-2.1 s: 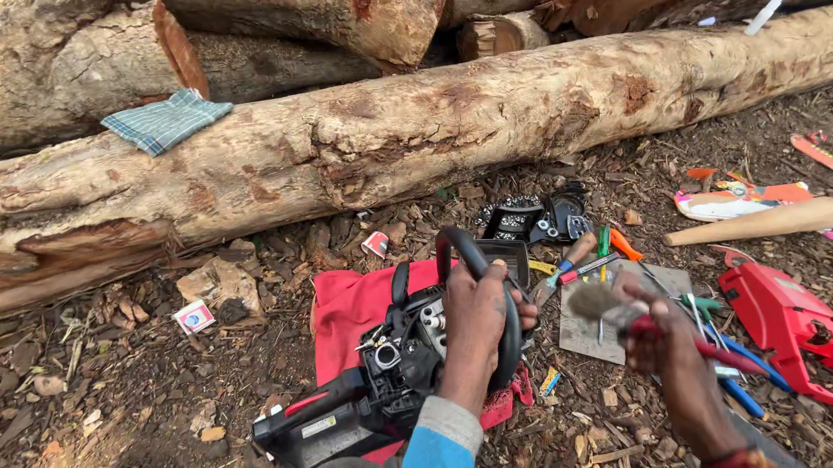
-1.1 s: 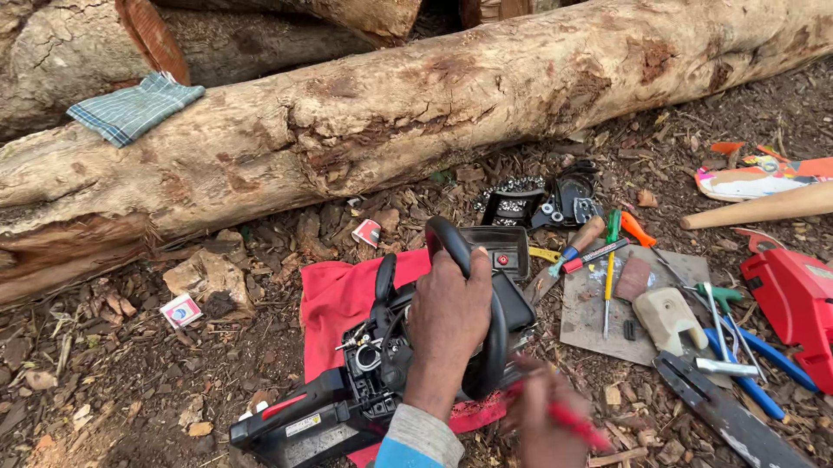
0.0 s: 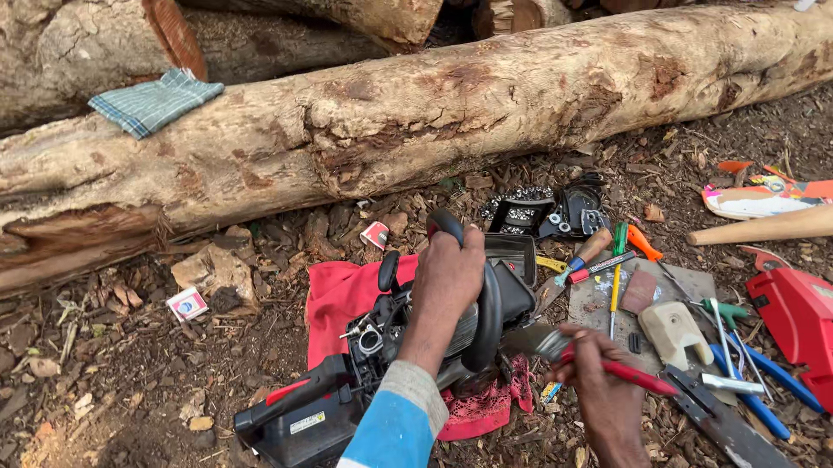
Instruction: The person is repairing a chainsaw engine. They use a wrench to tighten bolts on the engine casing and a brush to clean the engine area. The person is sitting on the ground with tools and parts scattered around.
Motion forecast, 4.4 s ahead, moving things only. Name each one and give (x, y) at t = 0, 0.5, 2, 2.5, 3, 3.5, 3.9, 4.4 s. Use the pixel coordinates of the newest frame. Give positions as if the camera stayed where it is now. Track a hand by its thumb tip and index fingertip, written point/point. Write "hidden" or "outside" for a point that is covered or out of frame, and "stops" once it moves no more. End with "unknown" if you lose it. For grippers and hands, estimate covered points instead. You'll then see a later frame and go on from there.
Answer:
black chainsaw engine body: (397, 343) (421, 327) (386, 334) (392, 334) (393, 334) (409, 319) (413, 318) (420, 318)
red-handled paintbrush: (583, 356) (480, 419) (556, 326) (499, 403) (544, 406) (516, 342) (514, 366) (577, 404)
left hand: (470, 226)/(455, 250) (436, 193)/(439, 216) (452, 200)/(445, 223) (457, 204)/(456, 227) (458, 205)/(451, 225) (410, 181)/(417, 201) (412, 180)/(420, 200) (423, 186)/(429, 211)
right hand: (586, 339)/(566, 336) (473, 395)/(459, 395) (549, 307)/(538, 304) (476, 364)/(477, 356) (522, 396)/(517, 368) (502, 345)/(498, 314) (503, 367)/(509, 350) (561, 367)/(553, 394)

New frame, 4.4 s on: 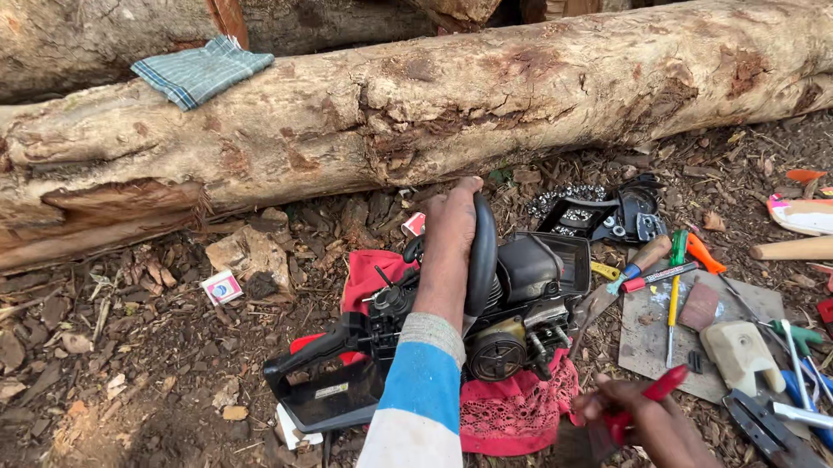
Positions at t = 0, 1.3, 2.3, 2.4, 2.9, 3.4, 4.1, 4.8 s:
black chainsaw engine body: (462, 319) (431, 347) (601, 365) (600, 356) (618, 345) (587, 341) stops
red-handled paintbrush: (620, 419) (550, 404) (713, 440) (713, 433) (701, 430) stops
metal T-shaped socket wrench: (804, 403) (804, 403) (804, 403) (804, 403) (804, 403) outside (797, 355) (818, 324)
left hand: (475, 179)/(479, 205) (541, 274)/(537, 290) (662, 224)/(654, 250) (653, 213)/(641, 238) (650, 201)/(636, 222) (613, 206)/(597, 221) (618, 206)/(604, 230) (617, 208)/(604, 231)
right hand: (607, 380)/(594, 407) (523, 381)/(516, 394) (663, 387)/(667, 417) (666, 381)/(676, 416) (736, 410)/(744, 400) (788, 408)/(812, 406) (711, 388)/(685, 352) (693, 351)/(676, 333)

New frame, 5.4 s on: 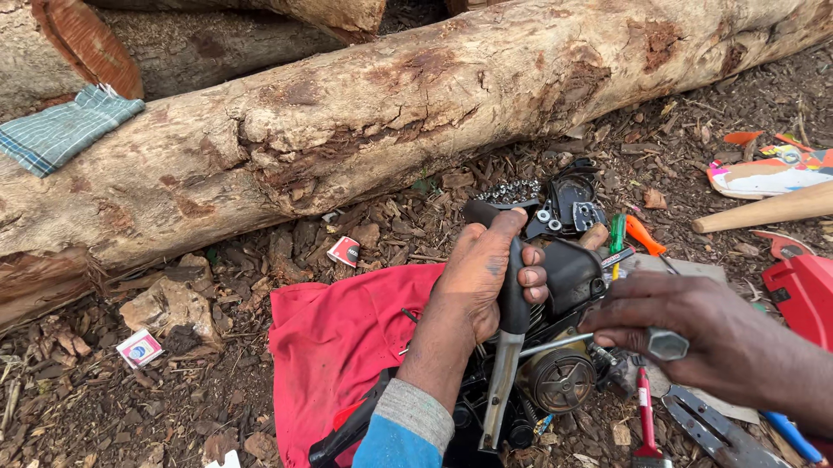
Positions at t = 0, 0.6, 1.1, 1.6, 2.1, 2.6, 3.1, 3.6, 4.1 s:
metal T-shaped socket wrench: (625, 338) hidden (620, 365) (623, 365) (726, 423) outside outside hidden outside
left hand: (523, 209)/(519, 235) (525, 208)/(520, 231) (529, 208)/(523, 232) (529, 211)/(525, 234) (519, 209)/(514, 229) (511, 203)/(506, 220) (509, 204)/(506, 225) (506, 202)/(500, 218) (509, 200)/(508, 215)
right hand: (612, 348)/(592, 328) (627, 346)/(621, 335) (614, 350)/(620, 337) (600, 342)/(602, 335) (628, 354)/(627, 349) (589, 400)/(590, 398) (565, 407)/(570, 420) (582, 409)/(574, 402) (558, 459)/(551, 397)

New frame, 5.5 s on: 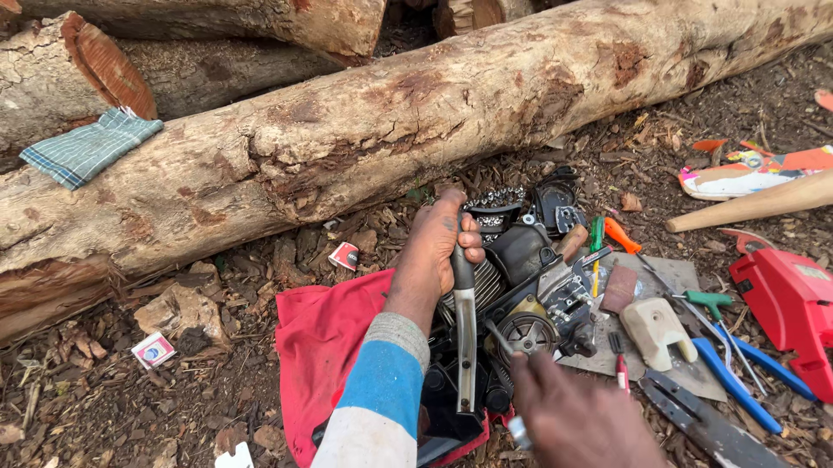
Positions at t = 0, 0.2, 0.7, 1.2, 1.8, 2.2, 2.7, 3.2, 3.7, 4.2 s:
metal T-shaped socket wrench: (510, 390) (502, 365) (512, 383) (511, 360) (509, 357) (503, 355) (508, 361) (501, 354) (512, 360) (513, 358)
right hand: (551, 393)/(527, 350) (525, 410)/(511, 360) (508, 403)/(519, 356) (526, 422)/(520, 353) (523, 427)/(520, 350) (524, 420)/(514, 351) (523, 426)/(516, 362) (512, 424)/(507, 352) (543, 464)/(520, 356) (549, 450)/(520, 360)

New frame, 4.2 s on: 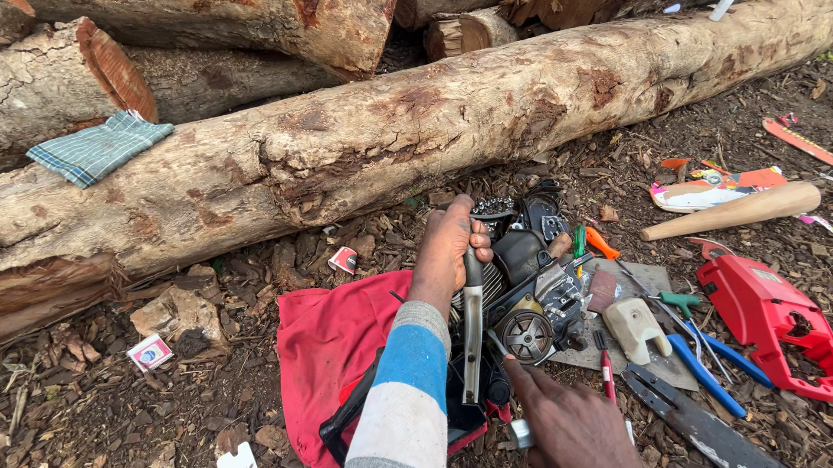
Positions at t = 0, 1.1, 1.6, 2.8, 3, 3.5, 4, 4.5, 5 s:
black chainsaw engine body: (475, 325) (473, 326) (456, 352) (526, 380) (528, 383) (521, 381) (513, 379) (518, 374) (519, 374)
metal T-shaped socket wrench: (505, 356) (506, 367) (653, 367) (697, 289) (687, 290) (726, 285) (756, 341) outside outside
left hand: (471, 202)/(470, 214) (467, 200)/(467, 214) (535, 228)/(537, 254) (532, 326)/(499, 322) (530, 331)/(498, 326) (527, 330)/(497, 322) (526, 327)/(495, 326) (529, 327)/(496, 322) (533, 323)/(500, 322)
right hand: (540, 441)/(512, 358) (507, 425)/(502, 361) (661, 373)/(653, 356) (628, 375)/(631, 380) (630, 381)/(629, 381) (645, 379)/(635, 370) (624, 393)/(609, 376) (671, 385)/(651, 362) (691, 410)/(646, 361)

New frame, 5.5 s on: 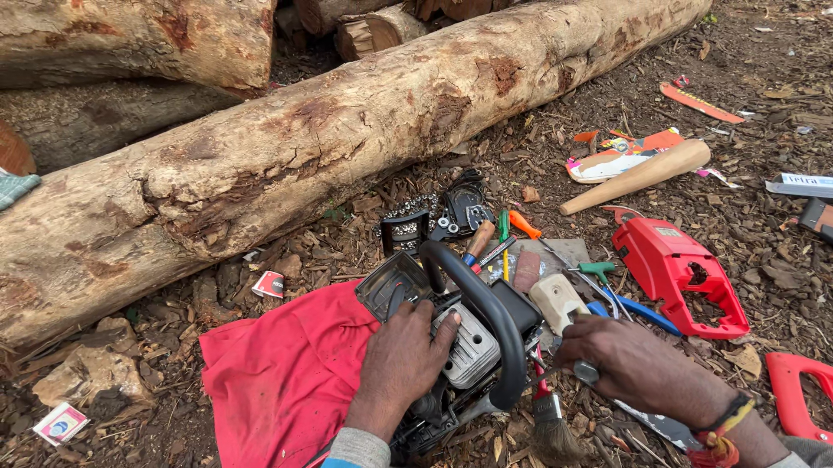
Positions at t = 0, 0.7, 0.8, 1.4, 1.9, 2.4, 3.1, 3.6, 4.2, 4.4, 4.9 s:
black chainsaw engine body: (449, 364) (410, 350) (407, 349) (406, 342) (409, 344) (411, 341) (409, 338) (409, 340) (411, 337) stops
red-handled paintbrush: (545, 400) (545, 400) (545, 400) (546, 360) (552, 296) (452, 417) (452, 371) (447, 397) (386, 414) (424, 414) (431, 402)
metal T-shaped socket wrench: (573, 364) (618, 334) (620, 333) (567, 364) stops
left hand: (456, 316)/(429, 318) (392, 270)/(378, 278) (386, 267)/(374, 275) (383, 260)/(374, 271) stops
right hand: (591, 373)/(553, 355) (619, 346)/(620, 336) (622, 345)/(621, 322) (559, 389)/(581, 380) (586, 282)/(584, 285) (464, 398)/(470, 395) (494, 360)/(488, 346) (472, 381)/(474, 371) (424, 397)/(422, 377) (450, 379)/(453, 369) (468, 381)/(469, 369)

